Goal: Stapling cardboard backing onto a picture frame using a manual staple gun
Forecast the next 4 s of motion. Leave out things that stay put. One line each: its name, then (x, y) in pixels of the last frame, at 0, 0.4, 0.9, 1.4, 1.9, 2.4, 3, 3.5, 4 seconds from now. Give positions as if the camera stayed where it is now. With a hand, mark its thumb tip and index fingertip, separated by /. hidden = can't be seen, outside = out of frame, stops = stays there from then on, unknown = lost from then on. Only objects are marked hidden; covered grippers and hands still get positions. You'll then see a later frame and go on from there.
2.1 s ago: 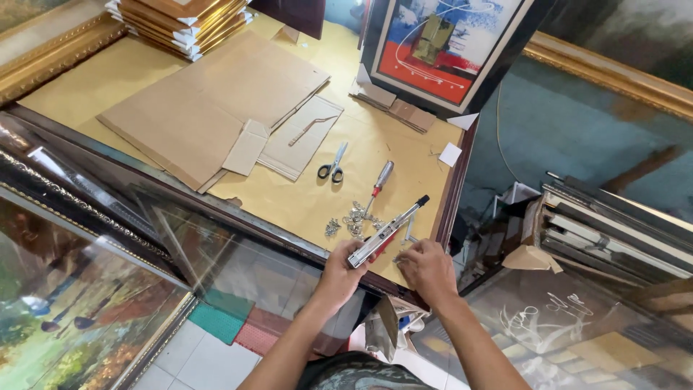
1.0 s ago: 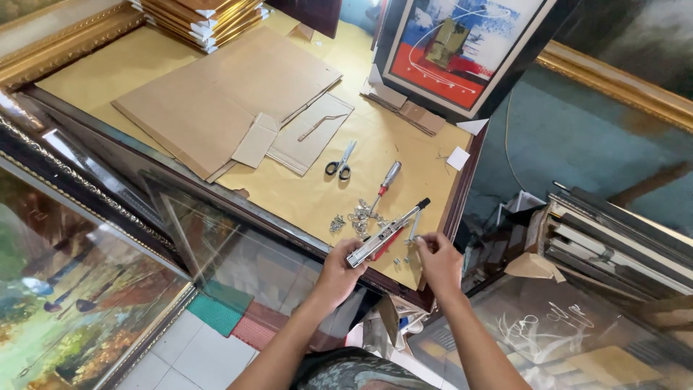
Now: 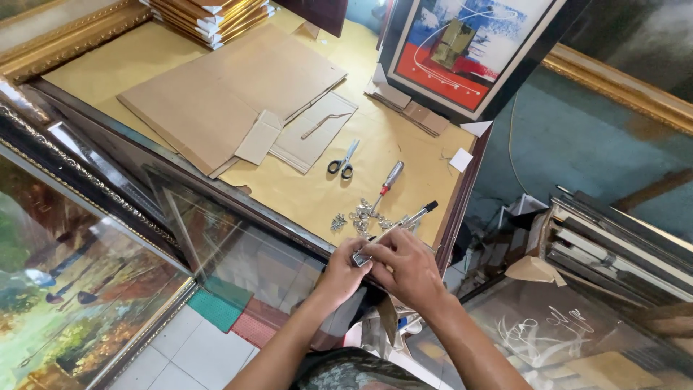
metal staple gun: (377, 244) (369, 251) (372, 255) (370, 250) (373, 251) (365, 231) (377, 237) (379, 231) (373, 239)
left hand: (372, 261)/(371, 248) (370, 262)/(377, 251) (377, 262)/(381, 254) (372, 255)/(379, 246) (377, 261)/(385, 248) (365, 253)/(367, 246) (369, 261)/(369, 251) (373, 253)/(370, 242) (375, 251)/(374, 240)
right hand: (375, 258)/(367, 255) (373, 263)/(365, 258) (382, 261)/(384, 257) (380, 255)/(379, 249) (380, 259)/(378, 258) (405, 256)/(408, 252) (412, 233)/(413, 224) (374, 260)/(364, 252) (377, 235)/(382, 224)

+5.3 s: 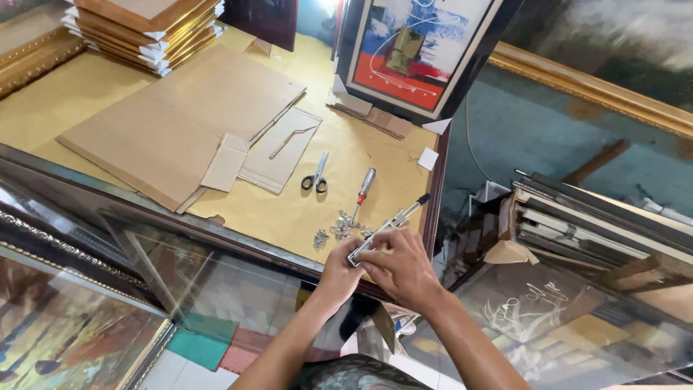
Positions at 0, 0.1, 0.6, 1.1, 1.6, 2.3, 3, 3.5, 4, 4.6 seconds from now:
metal staple gun: (375, 237) (379, 237) (373, 260) (380, 232) (379, 231) (370, 242) (369, 243) (371, 248) (377, 230) (372, 241)
right hand: (365, 264)/(358, 258) (386, 251)/(376, 243) (374, 269)/(375, 264) (382, 262)/(366, 252) (363, 260)/(360, 250) (387, 238)/(379, 241) (390, 247)/(380, 243) (389, 250)/(379, 249) (378, 255)/(370, 251) (384, 242)/(380, 235)

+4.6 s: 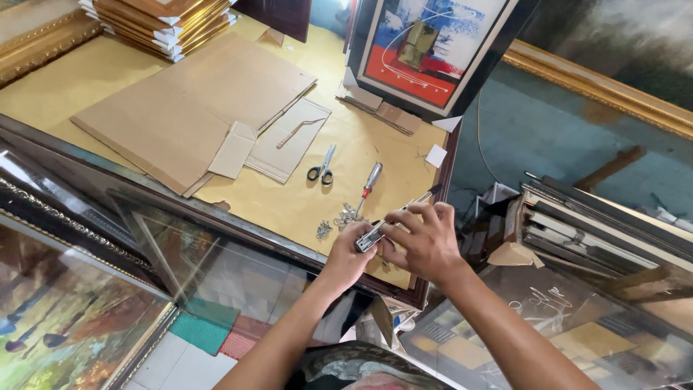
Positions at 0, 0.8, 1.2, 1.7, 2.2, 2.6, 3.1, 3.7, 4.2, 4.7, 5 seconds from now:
right hand: (386, 237)/(382, 229) (377, 243)/(380, 236) (369, 246)/(371, 245) (368, 245)/(370, 245) (378, 250)/(375, 244) (408, 233)/(387, 221) (401, 236)/(392, 225) (380, 249)/(376, 247) (382, 254)/(369, 248) (417, 227)/(408, 213) (398, 251)/(385, 235)

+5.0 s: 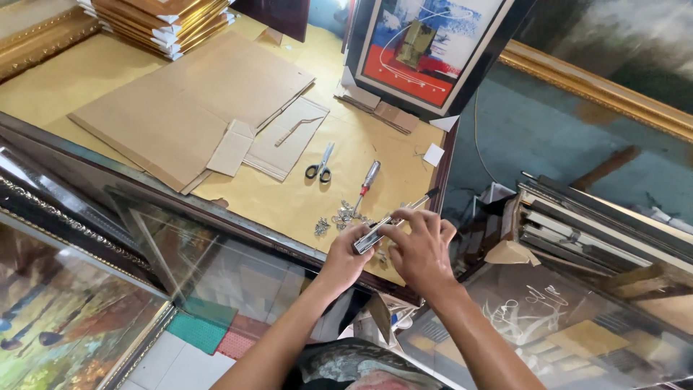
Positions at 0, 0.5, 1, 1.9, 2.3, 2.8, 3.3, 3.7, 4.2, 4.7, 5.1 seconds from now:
metal staple gun: (375, 234) (367, 239) (373, 223) (361, 224) (366, 221) (381, 243) (383, 245) (384, 240) (375, 234) (376, 239) (375, 250)
left hand: (373, 248)/(377, 241) (369, 254)/(372, 244) (373, 242)/(375, 231) (364, 239)/(363, 233) (361, 242)/(361, 232) (379, 257)/(384, 251) (380, 261)/(386, 253) (380, 258)/(383, 251) (368, 255)/(373, 249) (367, 260)/(370, 252) (373, 266)/(377, 257)
right hand: (396, 247)/(383, 231) (385, 249)/(373, 240) (396, 243)/(376, 221) (401, 239)/(397, 234) (395, 240)/(396, 237) (397, 237)/(391, 234) (406, 243)/(397, 236) (408, 249)/(387, 235) (412, 253)/(409, 247) (403, 246)/(405, 240) (391, 245)/(385, 237)

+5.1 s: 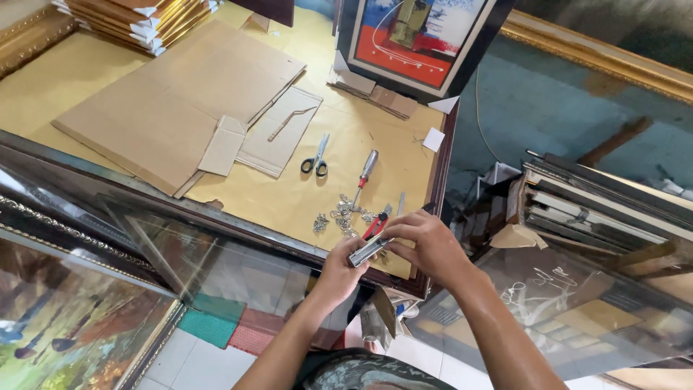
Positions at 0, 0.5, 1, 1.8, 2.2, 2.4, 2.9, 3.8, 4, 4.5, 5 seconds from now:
metal staple gun: (371, 248) (373, 249) (378, 246) (380, 241) (379, 243) (371, 250) (356, 240) (430, 341) (431, 357) outside outside
large dark picture frame with brown backing: (240, 276) (240, 276) (240, 276) (240, 276) (240, 276) (240, 276) (240, 276) (245, 285) (197, 276) (194, 357) (205, 386)
folded cardboard corner piece: (386, 312) (386, 312) (386, 312) (386, 312) (386, 312) (386, 312) (386, 312) (386, 312) (378, 347) outside outside
left hand: (370, 265)/(374, 255) (372, 265)/(376, 259) (375, 263)/(380, 257) (376, 264)/(379, 257) (369, 273)/(367, 253) (357, 276)/(360, 261) (353, 263)/(359, 248) (351, 315)/(353, 282) (358, 343)/(353, 312) outside outside
right hand: (387, 244)/(381, 236) (390, 244)/(385, 233) (413, 245)/(391, 238) (449, 213)/(456, 195) (432, 216)/(402, 218) (420, 240)/(392, 235) (369, 261)/(380, 225) (436, 353)/(432, 344) (437, 361)/(425, 350) (372, 379)/(373, 387) outside

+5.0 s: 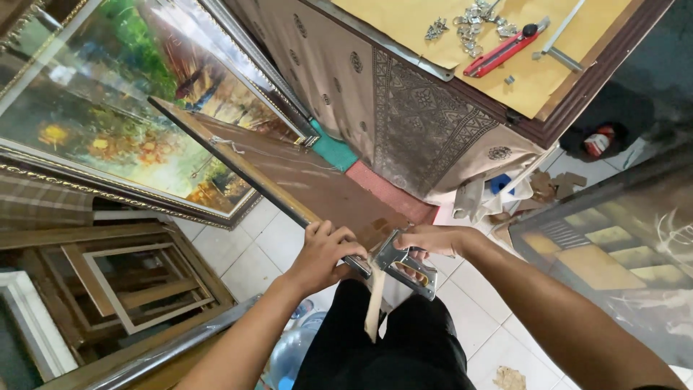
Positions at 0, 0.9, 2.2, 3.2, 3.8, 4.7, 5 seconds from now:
metal staple gun: (405, 265) (414, 230) (445, 190) (434, 203) (422, 246) (405, 234) (399, 235)
large dark picture frame with brown backing: (298, 190) (281, 149) (301, 114) (289, 128) (300, 176) stops
folded cardboard corner piece: (375, 300) (384, 262) (413, 176) (400, 200) (377, 252) (371, 258) (372, 256)
left hand: (356, 267)/(361, 258) (372, 231)/(378, 218) (415, 156)/(398, 176) (390, 222)/(402, 190) (366, 259)/(375, 235) (364, 274)/(365, 242) (371, 267)/(368, 230)
right hand: (396, 243)/(405, 251) (393, 255)/(403, 222) (423, 188)/(426, 198) (407, 208)/(421, 208) (419, 219)/(422, 229) (396, 211)/(398, 225) (383, 221)/(392, 219)

